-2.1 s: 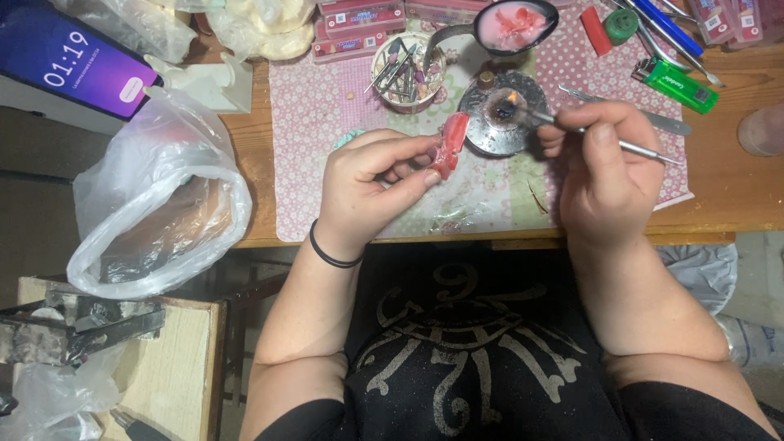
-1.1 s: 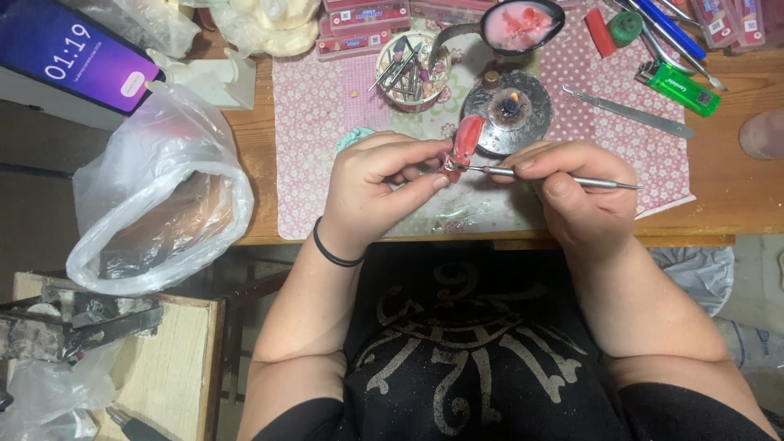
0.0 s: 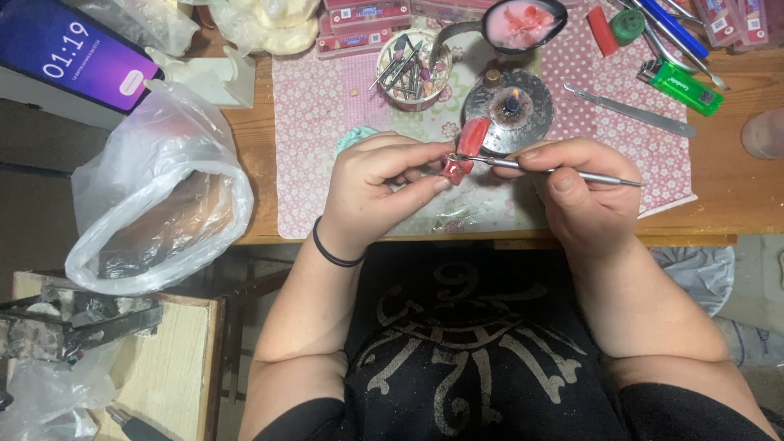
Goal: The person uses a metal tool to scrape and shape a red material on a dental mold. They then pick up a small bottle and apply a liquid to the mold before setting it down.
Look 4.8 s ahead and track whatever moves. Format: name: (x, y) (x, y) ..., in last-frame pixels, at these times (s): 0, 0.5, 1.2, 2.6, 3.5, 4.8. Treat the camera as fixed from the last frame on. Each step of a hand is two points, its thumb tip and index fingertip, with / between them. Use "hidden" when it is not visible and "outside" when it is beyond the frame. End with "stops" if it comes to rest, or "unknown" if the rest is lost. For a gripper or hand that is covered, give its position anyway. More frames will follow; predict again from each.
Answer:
metal wax carving tool: (551, 170) (553, 169) (555, 172) (548, 175) (643, 80) (507, 162)
red wax denture rim: (466, 149) (468, 150) (469, 152) (466, 161) (462, 158) (450, 156)
left hand: (451, 180)/(449, 148) (453, 182)/(451, 153) (454, 182)/(452, 153) (446, 186)/(443, 154) (434, 180)/(435, 144) (453, 203)/(443, 171)
right hand: (551, 175)/(529, 162) (555, 176)/(528, 159) (560, 178)/(533, 165) (543, 183)/(523, 162) (636, 76)/(620, 53) (458, 204)/(489, 190)

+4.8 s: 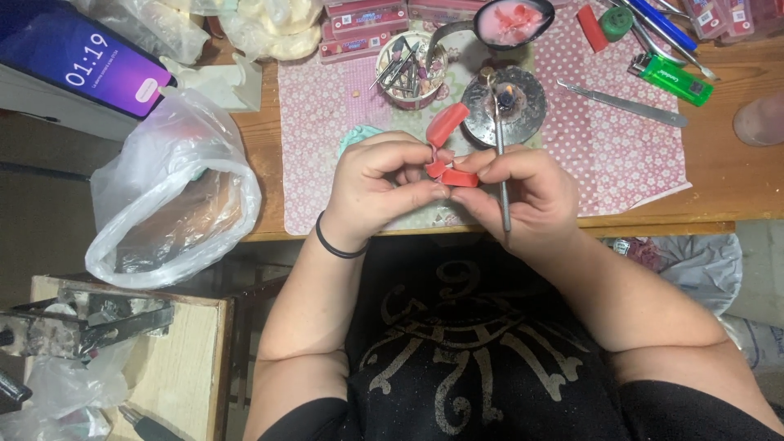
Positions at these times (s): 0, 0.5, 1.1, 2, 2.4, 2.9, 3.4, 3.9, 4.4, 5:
metal wax carving tool: (500, 153) (500, 152) (488, 158) (592, 121) (591, 121) (591, 123) (592, 124) (549, 166) (546, 165) (550, 172)
left hand: (450, 194)/(439, 164) (444, 187)/(442, 155) (446, 190)/(440, 150) (420, 161)/(431, 143) (417, 162)/(427, 147) (420, 165)/(431, 149) (422, 166)/(432, 151) (434, 174)/(440, 158) stops
right hand: (455, 195)/(484, 181) (451, 185)/(479, 179) (451, 181)/(471, 185) (583, 108)/(567, 108) (589, 106)/(565, 112) (587, 108)/(567, 109) (592, 108)/(569, 111) (545, 173)/(523, 160) (542, 172)/(523, 157) (548, 176)/(526, 167)

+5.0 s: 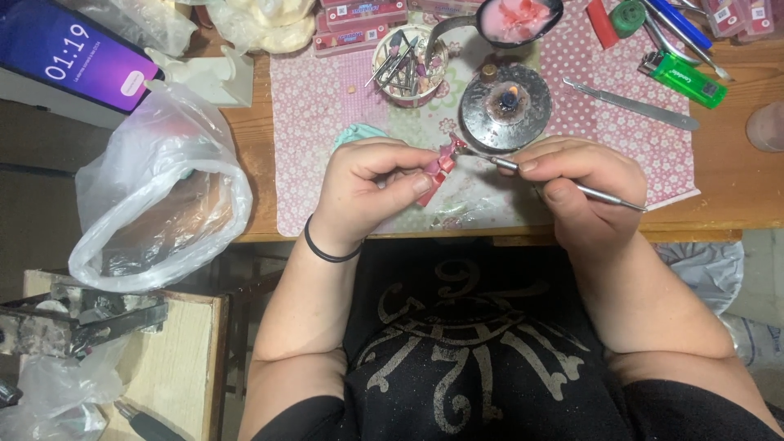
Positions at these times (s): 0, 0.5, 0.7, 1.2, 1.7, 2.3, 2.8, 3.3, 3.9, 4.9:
metal wax carving tool: (555, 180) (560, 177) (560, 177) (558, 180) (545, 173) (616, 58) (627, 100) (597, 101) (605, 119) (605, 119)
red wax denture rim: (442, 167) (441, 166) (441, 167) (442, 167) (442, 169) (438, 164) (416, 135) (377, 123) (388, 119) (363, 158)
left hand: (433, 180)/(439, 160) (433, 181)/(439, 161) (432, 181)/(438, 161) (429, 178)/(439, 163) (430, 179)/(438, 162) (422, 181)/(431, 158) (415, 179)/(412, 150) (394, 160)/(386, 119) (325, 172)/(304, 120) (383, 191)/(340, 87)
right hand: (552, 182)/(529, 171) (555, 180)/(536, 165) (557, 181)/(537, 166) (552, 183)/(533, 171) (538, 180)/(522, 161) (599, 53)/(588, 39) (622, 187)/(618, 70) (558, 133)/(566, 129) (393, 147)/(403, 142) (380, 182)/(383, 169)

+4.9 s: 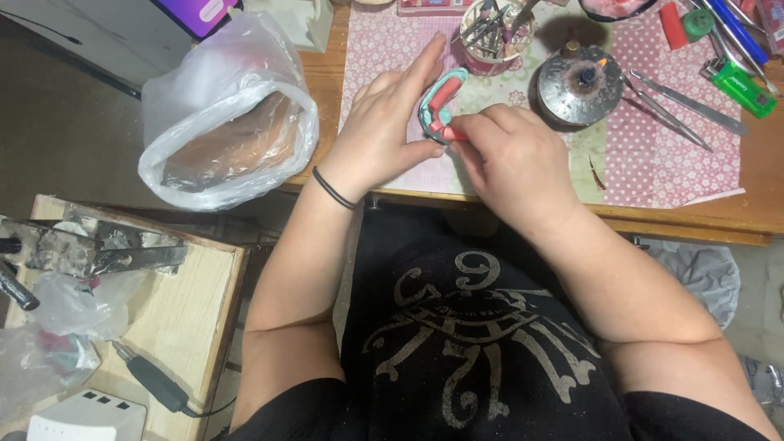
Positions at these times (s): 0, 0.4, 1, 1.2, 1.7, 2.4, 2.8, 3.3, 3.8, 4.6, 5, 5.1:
red wax denture rim: (442, 114) (438, 111) (448, 132) (460, 119) (485, 92) (468, 109) (477, 112) (478, 115) (459, 100) (449, 98) stops
teal dental mold: (435, 104) (435, 104) (438, 124) (451, 112) (473, 86) (463, 99) (473, 103) (473, 105) (457, 94) (447, 94) stops
small translucent bottle with pink liquid: outside outside outside outside outside (530, 151) (538, 145) (556, 130) (525, 153) (511, 151) (522, 141) (534, 131)
left hand: (447, 154)/(440, 39) (452, 147)/(433, 46) (458, 152)/(440, 88) (468, 151)/(449, 72) (503, 125)/(473, 26) (464, 128)/(432, 57) (461, 130)/(447, 68) (474, 127)/(448, 68) (477, 133)/(421, 30) (472, 136)/(429, 48) stops
right hand: (453, 140)/(460, 128) (458, 135)/(457, 118) (476, 145)/(472, 108) (574, 149)/(583, 126) outside (507, 178)/(552, 126) (514, 163)/(564, 122) (535, 145)/(590, 111) (503, 169)/(553, 130) (490, 169)/(542, 130) (500, 153)/(554, 117) (510, 145)/(566, 114)

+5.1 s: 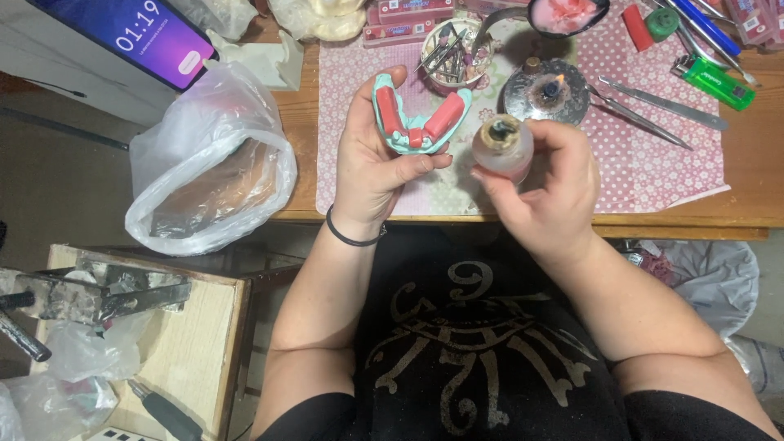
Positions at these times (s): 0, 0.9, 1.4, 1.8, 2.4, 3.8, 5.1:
red wax denture rim: (418, 124) (420, 128) (421, 140) (423, 137) (431, 125) (427, 110) (279, 129)
teal dental mold: (419, 119) (419, 118) (420, 128) (421, 127) (424, 117) (420, 113) (268, 132)
small translucent bottle with pink liquid: (503, 149) (482, 170) (461, 174) (467, 179) (466, 171) (480, 172) hidden
left hand: (435, 163)/(394, 78) (437, 155)/(386, 82) (432, 150)/(391, 99) (433, 153)/(389, 94) (441, 150)/(394, 85) (451, 140)/(394, 76) (313, 150)/(219, 79)
right hand: (480, 167)/(529, 133) (464, 193)/(504, 148) (439, 209)/(484, 150) (445, 212)/(488, 158) (443, 203)/(494, 147) (459, 189)/(503, 152) (502, 215)/(505, 173)

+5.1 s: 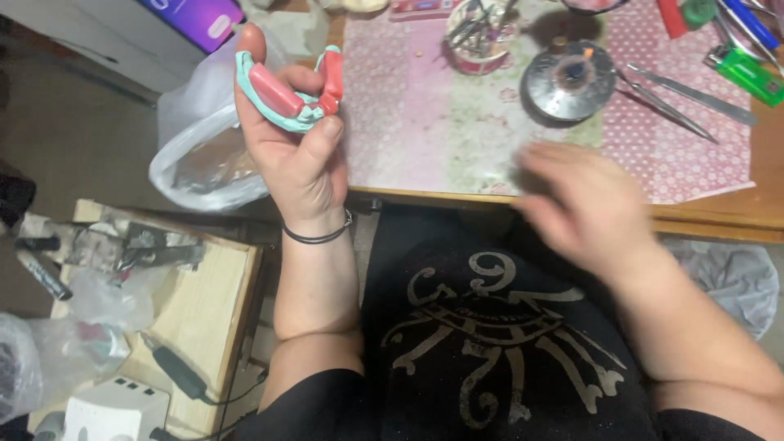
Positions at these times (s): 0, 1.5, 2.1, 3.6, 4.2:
red wax denture rim: (303, 93) hidden hidden (410, 136) (418, 139)
teal dental mold: (292, 96) (389, 116) (384, 112) (408, 126) (417, 129)
left hand: (335, 116)/(249, 39) (365, 137)/(391, 68) (351, 139)/(378, 122) (378, 118)/(398, 96) (390, 123)/(410, 102)
right hand: (516, 200)/(523, 158) (439, 134)/(411, 99) (449, 149)/(406, 107) (417, 162)/(419, 133) (419, 159)/(423, 146)

